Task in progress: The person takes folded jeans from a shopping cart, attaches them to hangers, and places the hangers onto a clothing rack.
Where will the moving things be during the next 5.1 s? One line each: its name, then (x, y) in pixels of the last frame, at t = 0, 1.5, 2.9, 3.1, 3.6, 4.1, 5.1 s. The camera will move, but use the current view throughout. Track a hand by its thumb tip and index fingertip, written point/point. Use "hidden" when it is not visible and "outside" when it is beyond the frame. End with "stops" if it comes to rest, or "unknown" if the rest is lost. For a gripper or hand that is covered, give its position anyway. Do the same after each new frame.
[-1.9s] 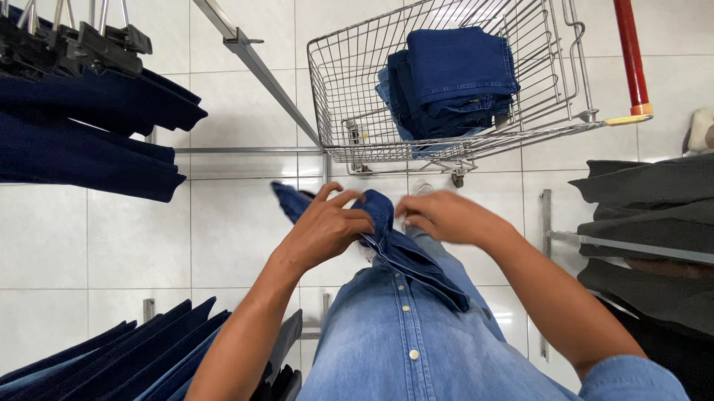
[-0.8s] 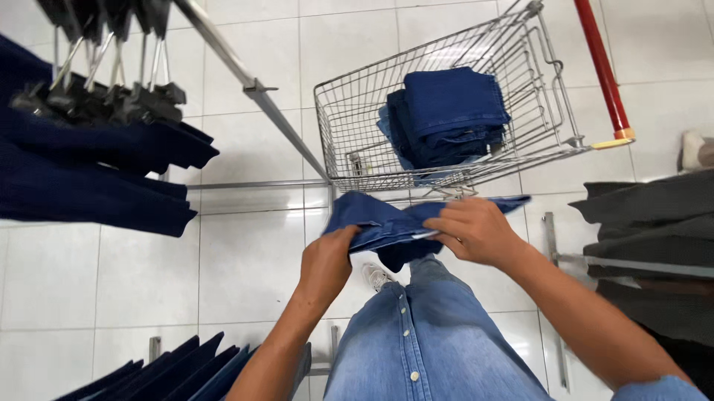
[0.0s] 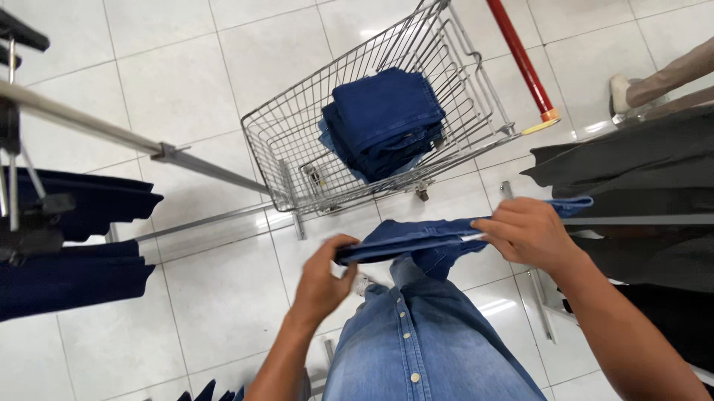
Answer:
dark blue jeans with brown waist patch: (424, 239) (382, 153) (382, 160) (385, 154) stops
left hand: (354, 259)/(353, 237) (398, 189)/(392, 185) (388, 206)/(394, 214) (395, 194)/(402, 205) (368, 201)/(384, 208) (355, 195)/(358, 212) (322, 238)/(313, 242)
right hand: (475, 228)/(473, 224) (384, 86)/(382, 85) (381, 83)/(380, 82) (382, 84)/(382, 83) (383, 86)/(382, 84) (383, 89)/(381, 86) (379, 81)/(379, 75)

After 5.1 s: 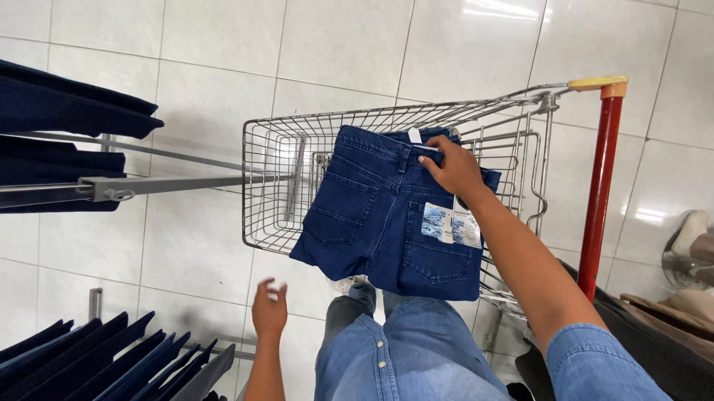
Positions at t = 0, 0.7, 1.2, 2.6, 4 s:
left hand: (283, 285)/(274, 281) (260, 344)/(259, 339) (145, 367)/(150, 356) unknown
right hand: (421, 158)/(426, 147) (277, 292)/(267, 291) (148, 357)/(144, 357) outside outside

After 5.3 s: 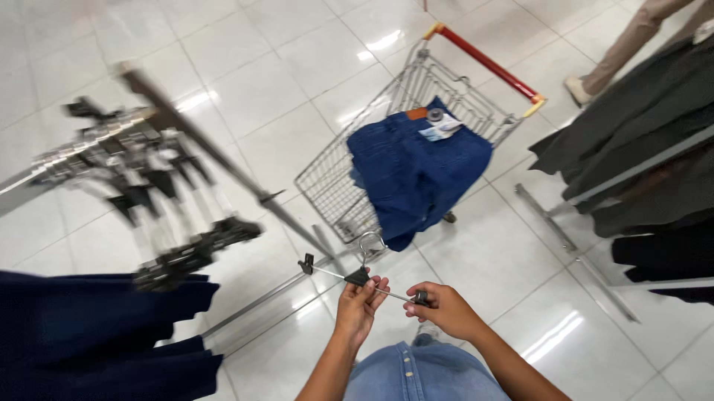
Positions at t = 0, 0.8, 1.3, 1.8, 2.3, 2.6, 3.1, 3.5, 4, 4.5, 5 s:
dark blue jeans with brown waist patch: (418, 169) (418, 169) (418, 169) (418, 169) (408, 175) (404, 158) stops
metal hanger with black clips: (358, 277) (448, 230) (430, 193) (435, 152) (420, 97) (400, 82) (389, 99) (390, 101) (378, 91) stops
left hand: (371, 284)/(368, 272) (434, 232)/(437, 224) (434, 200)/(449, 208) (432, 156)/(447, 167) (364, 131)/(343, 151) (365, 125)/(356, 129) (363, 135)/(351, 136) (359, 135)/(351, 137) stops
right hand: (407, 308)/(406, 296) (468, 230)/(441, 214) (399, 168)/(387, 173) (402, 135)/(395, 147) (390, 80)/(383, 93) (391, 75)/(382, 84) (356, 101)/(355, 110) (355, 106)/(355, 111) (345, 107)/(344, 109) (346, 111)/(346, 114) (346, 114)/(344, 118)

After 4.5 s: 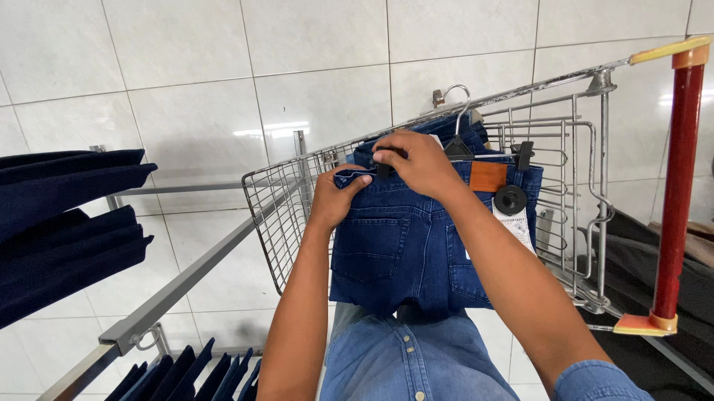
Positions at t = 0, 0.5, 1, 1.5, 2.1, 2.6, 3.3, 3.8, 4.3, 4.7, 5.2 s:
dark blue jeans with brown waist patch: (422, 243) (423, 241) (415, 245) (418, 243) (432, 241) (422, 248) (427, 245) (428, 245) (426, 245) (436, 238) (434, 263)
metal hanger with black clips: (456, 150) (453, 154) (445, 156) (453, 163) (456, 165) (444, 163) (451, 161) (454, 158) (453, 162) (458, 158) (427, 246)
left hand: (372, 177)/(369, 168) (374, 178)/(368, 169) (370, 177)/(361, 169) (369, 171)/(361, 165) (491, 181)/(490, 161) (521, 167)/(512, 163) (542, 158)/(532, 151) (545, 152)/(540, 146) (540, 163)/(537, 156) (487, 151)/(465, 137) (441, 250)/(433, 241)
right hand: (373, 152)/(373, 145) (371, 154)/(367, 149) (364, 156)/(365, 150) (373, 157)/(374, 150) (529, 197)/(540, 183) (521, 192)/(550, 184) (518, 194)/(527, 185) (529, 186)/(534, 178) (534, 185)/(540, 181) (532, 189)/(539, 183) (515, 266)/(523, 243)

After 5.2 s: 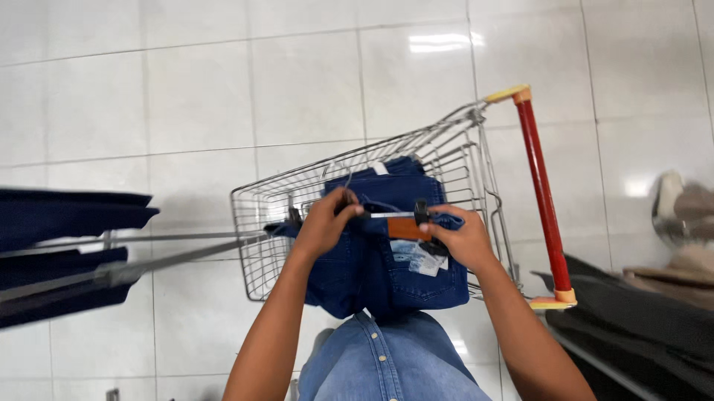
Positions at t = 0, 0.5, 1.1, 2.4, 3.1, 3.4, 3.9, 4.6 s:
dark blue jeans with brown waist patch: (379, 258) outside outside outside outside outside outside outside
metal hanger with black clips: (355, 209) outside outside outside outside outside outside outside
left hand: (363, 209)/(358, 205) outside outside outside outside outside outside outside
right hand: (420, 225)/(426, 210) outside outside outside outside outside outside outside

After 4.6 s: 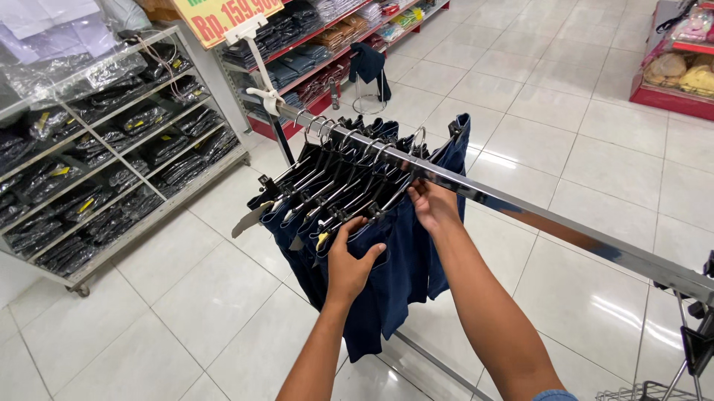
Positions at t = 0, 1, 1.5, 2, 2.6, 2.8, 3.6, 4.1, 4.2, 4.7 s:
dark blue jeans with brown waist patch: (404, 245) (393, 256) (391, 255) (394, 253) (389, 256) (387, 254) (375, 275) (371, 290) (369, 291) (362, 290)
metal hanger with black clips: (409, 180) (394, 187) (394, 187) (394, 187) hidden hidden hidden hidden hidden hidden
left hand: (384, 245)/(362, 217) (354, 284)/(355, 290) (349, 287)/(345, 303) (359, 296)/(342, 295) (361, 306)/(352, 323) (361, 308)/(353, 327) (371, 341)/(365, 351) (382, 354)/(373, 349) (379, 354)/(373, 351) (372, 361)/(366, 360)
right hand: (420, 173)/(422, 175) (386, 266)/(396, 260) (391, 261)/(398, 265) (388, 281)/(397, 280) (394, 300)/(400, 288) (393, 296)/(400, 302) (394, 327)/(395, 321) (389, 339)/(392, 338) (389, 340)/(392, 340) (383, 348)/(385, 346)

